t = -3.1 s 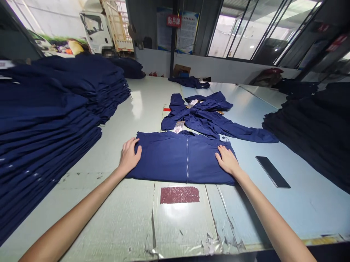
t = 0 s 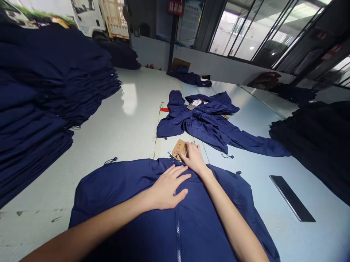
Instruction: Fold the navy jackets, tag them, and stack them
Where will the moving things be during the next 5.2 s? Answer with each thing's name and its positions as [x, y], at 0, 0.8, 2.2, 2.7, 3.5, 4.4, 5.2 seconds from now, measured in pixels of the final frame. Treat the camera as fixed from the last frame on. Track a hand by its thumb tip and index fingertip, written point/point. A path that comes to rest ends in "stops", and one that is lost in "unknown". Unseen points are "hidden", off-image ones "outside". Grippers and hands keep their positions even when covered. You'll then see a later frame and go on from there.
navy zip jacket: [175, 213] [175, 213] [175, 213] [175, 213] [175, 213] [174, 221] [175, 220]
brown and white hang tags: [180, 150] [179, 151] [182, 165] [182, 167] [184, 196] [196, 195] [196, 195]
left hand: [186, 191]/[192, 176] [185, 189]/[185, 171] [174, 173]/[180, 167] [172, 170]/[178, 165] [183, 182]/[185, 183] [167, 172]/[175, 174] [168, 168]/[173, 168]
right hand: [180, 153]/[185, 143] [181, 153]/[186, 142] [184, 164]/[185, 162] [182, 165]/[180, 153] [176, 166]/[176, 162] unknown

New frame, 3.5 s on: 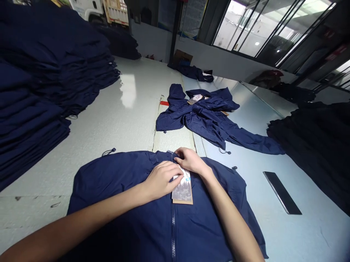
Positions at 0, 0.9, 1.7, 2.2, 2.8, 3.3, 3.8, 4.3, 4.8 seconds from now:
brown and white hang tags: [182, 187] [194, 186] [194, 186] [194, 186] [194, 186] [188, 183] hidden [188, 221] hidden
left hand: [181, 174]/[183, 175] [165, 164]/[174, 167] [167, 160]/[172, 160] [175, 154]/[173, 154] [177, 162]/[180, 160] [174, 168]/[182, 163] [171, 165]/[182, 159] [179, 188]/[187, 187] [102, 163]/[100, 158]

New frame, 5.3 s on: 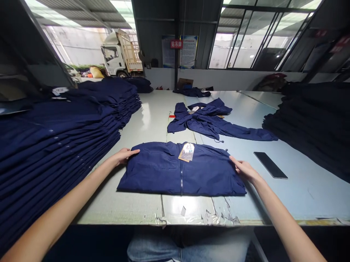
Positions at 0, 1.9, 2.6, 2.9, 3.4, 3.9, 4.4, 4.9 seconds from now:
navy zip jacket: [181, 170] [21, 124] [119, 105] stops
navy zip jacket: [200, 122] [200, 122] [200, 122] [200, 122] [200, 124] [201, 130] [202, 139] [204, 154]
crumpled navy garment: [215, 108] [215, 108] [215, 108] [215, 108] [215, 108] [215, 108] [215, 108] [211, 118]
right hand: [228, 157]/[230, 164] [89, 87]/[95, 82] [67, 109]/[73, 108] [97, 101]/[89, 95] [199, 135]/[202, 132] [194, 138]/[194, 142] [197, 134]/[194, 137] [205, 127]/[209, 127]

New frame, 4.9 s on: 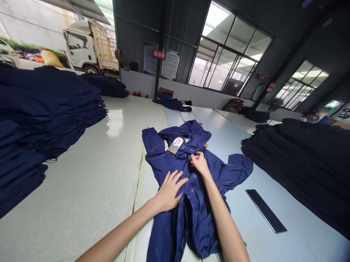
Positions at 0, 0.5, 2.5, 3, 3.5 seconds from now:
navy zip jacket: [189, 189] [186, 182] [177, 173] [148, 195] [136, 218]
crumpled navy garment: [194, 137] [182, 127] hidden [183, 142] [183, 142]
left hand: [182, 190]/[187, 179] [184, 195]/[189, 187] unknown
right hand: [191, 153]/[194, 152] [180, 113]/[181, 112] [225, 97]/[220, 98] [210, 163]/[213, 160] [173, 213]/[165, 198]

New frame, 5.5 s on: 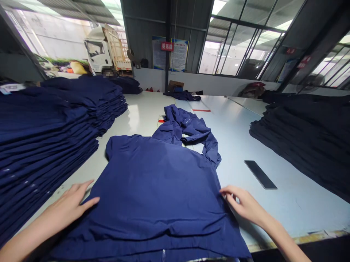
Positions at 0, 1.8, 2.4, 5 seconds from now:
navy zip jacket: [159, 193] [168, 180] [166, 164] [164, 181]
left hand: [99, 193]/[96, 181] [170, 184]/[176, 172] [162, 125]/[160, 124] [142, 142]/[140, 136]
right hand: [226, 195]/[219, 195] [239, 129]/[242, 128] [178, 129]/[179, 128] [208, 159]/[204, 154]

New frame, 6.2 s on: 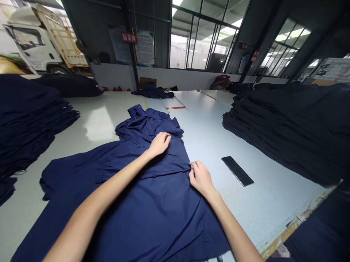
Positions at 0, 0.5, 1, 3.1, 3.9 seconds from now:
left hand: [169, 138]/[169, 138] [130, 165]/[129, 155] [132, 160]/[131, 151] [48, 165]/[43, 167] [116, 168]/[120, 163]
right hand: [192, 169]/[188, 166] [174, 155]/[174, 148] [167, 155]/[168, 148] [145, 161]/[142, 157] [169, 148]/[168, 141]

